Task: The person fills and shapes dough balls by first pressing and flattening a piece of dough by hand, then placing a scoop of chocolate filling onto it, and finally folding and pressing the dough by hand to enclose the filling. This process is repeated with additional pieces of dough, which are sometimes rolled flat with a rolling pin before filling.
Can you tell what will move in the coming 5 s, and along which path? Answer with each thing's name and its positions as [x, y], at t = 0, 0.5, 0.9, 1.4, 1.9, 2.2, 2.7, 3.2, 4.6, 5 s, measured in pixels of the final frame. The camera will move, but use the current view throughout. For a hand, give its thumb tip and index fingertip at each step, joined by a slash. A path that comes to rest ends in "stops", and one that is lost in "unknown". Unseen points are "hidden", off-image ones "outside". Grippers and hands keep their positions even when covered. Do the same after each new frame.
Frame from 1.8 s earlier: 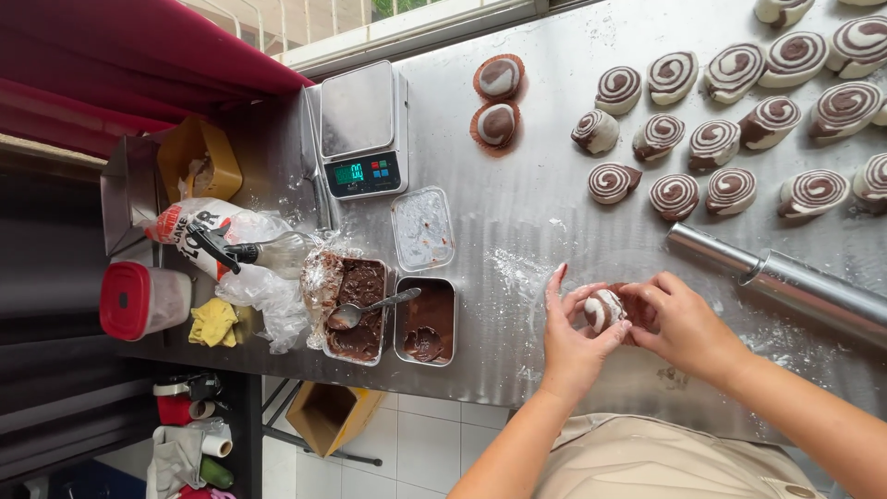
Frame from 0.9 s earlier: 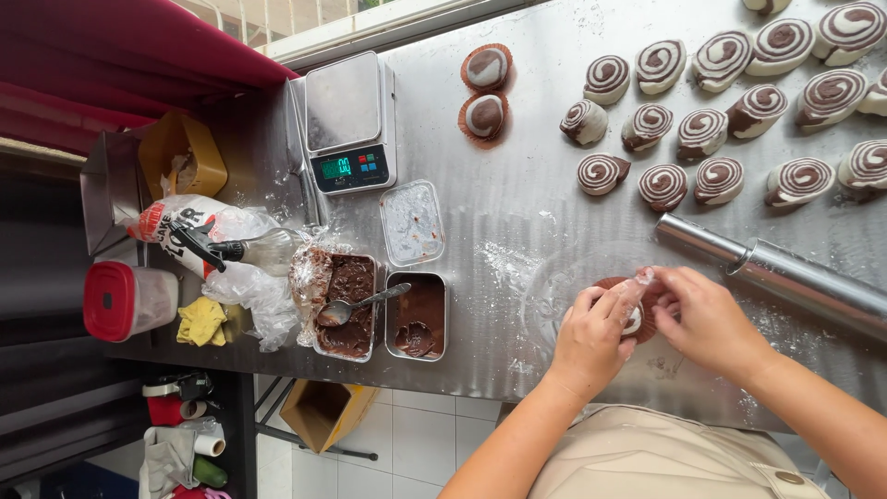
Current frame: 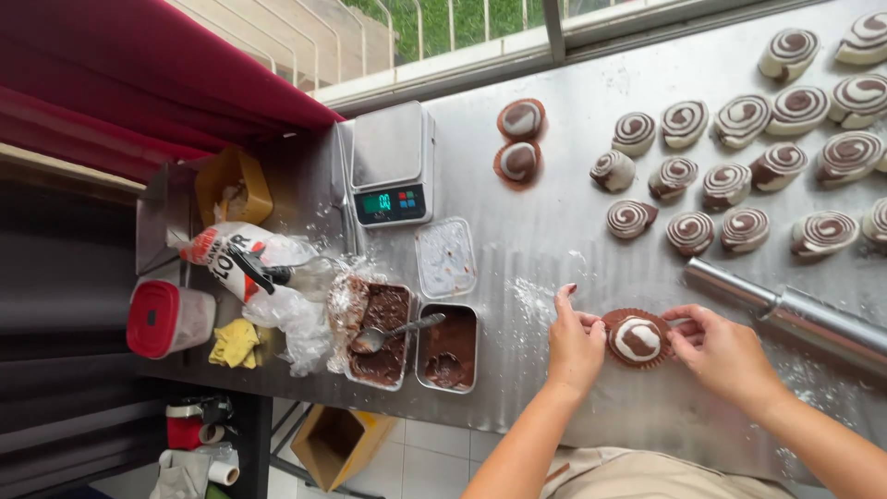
marbled filled dough ball: [638, 338] [532, 221] [513, 211] stops
brown paper baking cup: [636, 340] [531, 222] [513, 214] stops
chocolate and white spiral dough slice: [789, 54] [789, 54] [789, 54] [796, 53] [698, 235] [665, 349] [685, 370] [698, 386] [688, 392] [693, 392]
left hand: [597, 321]/[570, 285] [502, 209]/[469, 182] [479, 196]/[449, 160] [455, 207]/[416, 170] [625, 264]/[578, 206] [669, 338]/[630, 288] [677, 378]/[642, 334] [697, 417]/[668, 326] [673, 400]/[659, 347] [689, 448]/[688, 385]
right hand: [668, 334]/[664, 317] [554, 216]/[557, 202] [587, 154]/[585, 145] [783, 62]/[799, 25] [692, 245]/[685, 190] [674, 373]/[675, 306] [709, 395]/[714, 352] [718, 406]/[722, 362] [706, 404]/[706, 369] [717, 431]/[734, 369]

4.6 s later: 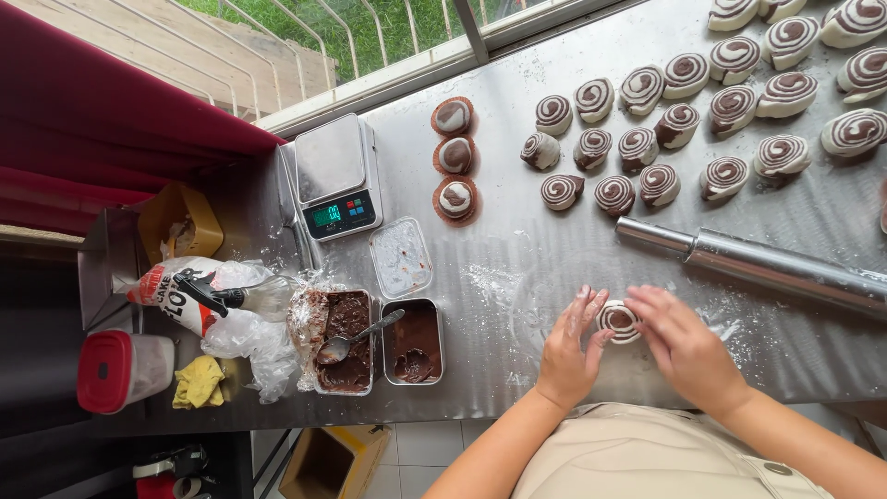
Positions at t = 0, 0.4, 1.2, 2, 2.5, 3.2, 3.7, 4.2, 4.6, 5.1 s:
chocolate and white spiral dough slice: [618, 322] [620, 319] [608, 313] [608, 313] [620, 325] [612, 304] [601, 310] [601, 310] [601, 310] [608, 304]
stainless steel rolling pin: [787, 272] [787, 272] [646, 333] [646, 334] [660, 348] [696, 367] [641, 350] [641, 331] [637, 325] [634, 333]
left hand: [610, 333]/[587, 286] [629, 372]/[615, 314] [526, 290]/[507, 254] [544, 302]/[531, 249] [616, 310]/[637, 262] [610, 307]/[602, 260] [523, 310]/[514, 286] [511, 306]/[503, 271] [528, 300]/[514, 253] [596, 302]/[642, 267]
right hand: [637, 330]/[631, 299] [648, 351]/[650, 291] [673, 356]/[675, 307] [715, 306]/[717, 303] [741, 317]/[745, 318] [815, 326]/[819, 323] [720, 303]/[718, 300] [699, 265]/[695, 257] [692, 277]/[692, 273] [694, 289]/[702, 292]

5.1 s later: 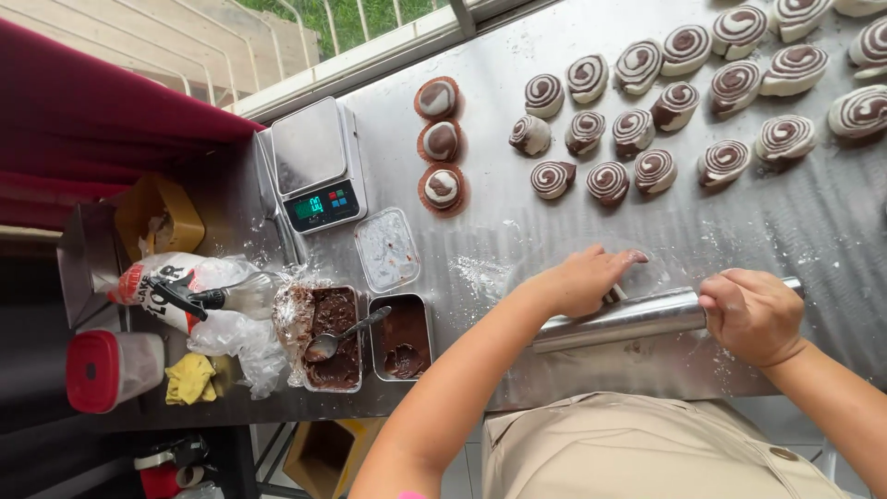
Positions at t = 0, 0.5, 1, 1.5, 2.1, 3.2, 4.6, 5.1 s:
chocolate and white spiral dough slice: [607, 297] [617, 314] [603, 313] [590, 302] [590, 302] [593, 324] [607, 302] [611, 294]
stainless steel rolling pin: [631, 320] [672, 357] [700, 368] [665, 332] [625, 318] [662, 357] [628, 304] [633, 309]
left hand: [595, 294]/[644, 258] [607, 291]/[621, 253] [616, 323]/[596, 256] [552, 304]/[531, 270] [511, 310]/[502, 284] [594, 320]/[627, 274] [512, 279]/[502, 247] [607, 290]/[603, 245]
right hand: [699, 284]/[706, 287] [784, 320]/[797, 320] [818, 319]/[819, 323] [757, 282]/[762, 289] [699, 264]/[708, 265] [741, 320]/[744, 313] [709, 275]/[712, 273] [709, 275]/[710, 274]

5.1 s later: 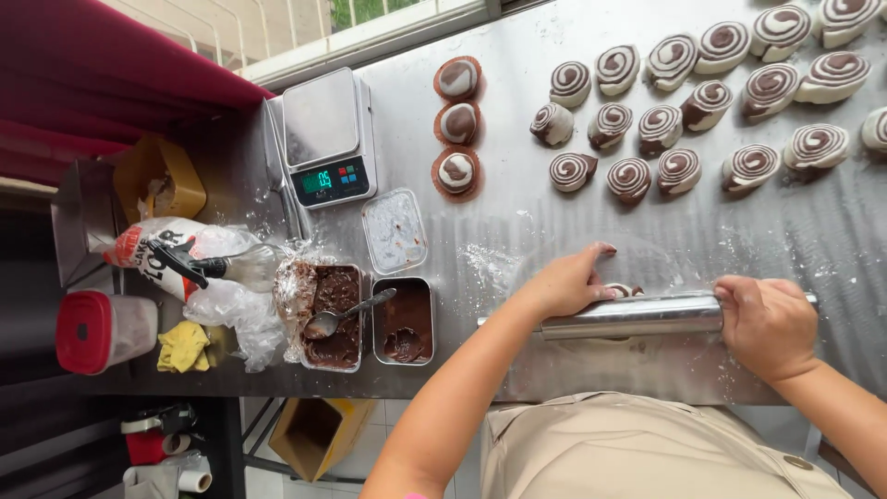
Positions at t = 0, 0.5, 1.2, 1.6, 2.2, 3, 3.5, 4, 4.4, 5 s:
stainless steel rolling pin: [639, 316] [637, 314] [677, 282] [660, 345] [618, 289] [634, 337] [620, 331] [629, 272] [599, 291] [629, 384]
left hand: [613, 296]/[610, 250] [608, 297]/[608, 258] [504, 234]/[502, 209] [540, 284]/[533, 258] [507, 251]/[501, 228] [512, 311]/[500, 291] [497, 289]/[487, 271] [520, 225]/[507, 204] [492, 255]/[481, 235] [563, 307]/[564, 252]
right hand: [718, 285]/[720, 284] [712, 270]/[716, 268] [772, 269]/[760, 267] [754, 310]/[741, 298] [710, 252]/[702, 240] [709, 299]/[713, 293] [706, 304]/[706, 299] [726, 248]/[730, 249] [686, 266]/[684, 257] [702, 357]/[703, 348]

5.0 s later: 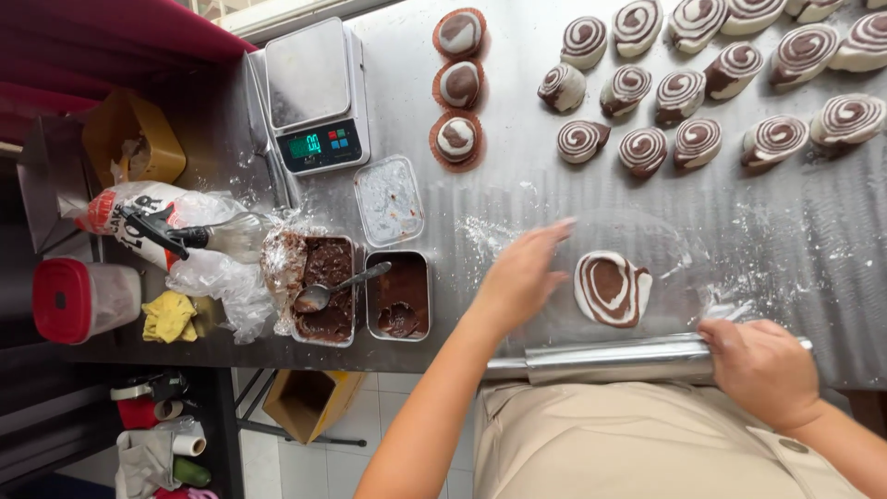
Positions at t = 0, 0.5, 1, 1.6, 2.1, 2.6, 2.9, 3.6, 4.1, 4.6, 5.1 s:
chocolate and white spiral dough slice: [613, 288] [614, 294] [663, 272] [621, 284] stops
stainless steel rolling pin: [626, 359] [674, 360] [689, 363] [673, 304] [631, 243] [655, 322] [645, 283] [666, 313] [635, 280] [641, 333] [653, 285]
left hand: [564, 280]/[568, 221] [614, 275]/[666, 239] [636, 299]/[699, 241] [549, 291]/[548, 256] [512, 243]/[513, 214] [531, 313]/[528, 284] [528, 255]/[528, 232] [547, 290]/[541, 262] [510, 254]/[501, 228] [514, 321]/[503, 288] [593, 205]/[595, 172]
right hand: [705, 332]/[706, 324] [776, 334]/[775, 325] [791, 331]/[788, 326] [771, 270]/[771, 267] [721, 206]/[718, 199] [748, 291]/[744, 287] [746, 254]/[746, 253] [765, 291]/[772, 293] [726, 249]/[732, 246] [728, 313]/[728, 304] [751, 310]/[757, 313]

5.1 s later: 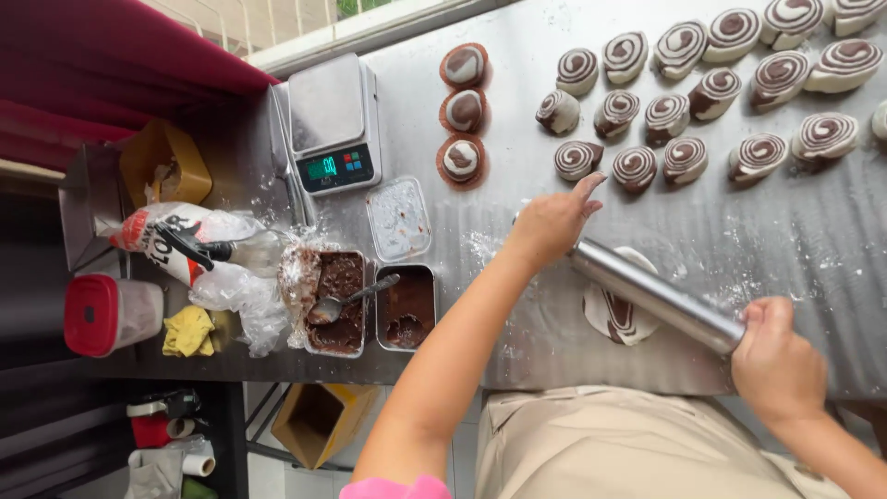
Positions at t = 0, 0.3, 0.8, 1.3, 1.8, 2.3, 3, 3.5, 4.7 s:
chocolate and white spiral dough slice: [621, 297] [621, 297] [621, 297] [634, 306] [628, 325] [624, 329] [601, 297] [597, 298] [583, 301]
stainless steel rolling pin: [657, 295] [607, 330] [685, 297] [786, 254] stops
left hand: [595, 214]/[597, 183] [549, 241]/[552, 206] [617, 249]/[624, 213] [621, 276]/[657, 249] [606, 323]/[635, 296] [583, 326]/[574, 279] [570, 314]/[581, 280] [600, 331]/[591, 278] [536, 357]/[534, 328]
right hand: [752, 316]/[758, 320] [692, 352]/[701, 347] unknown

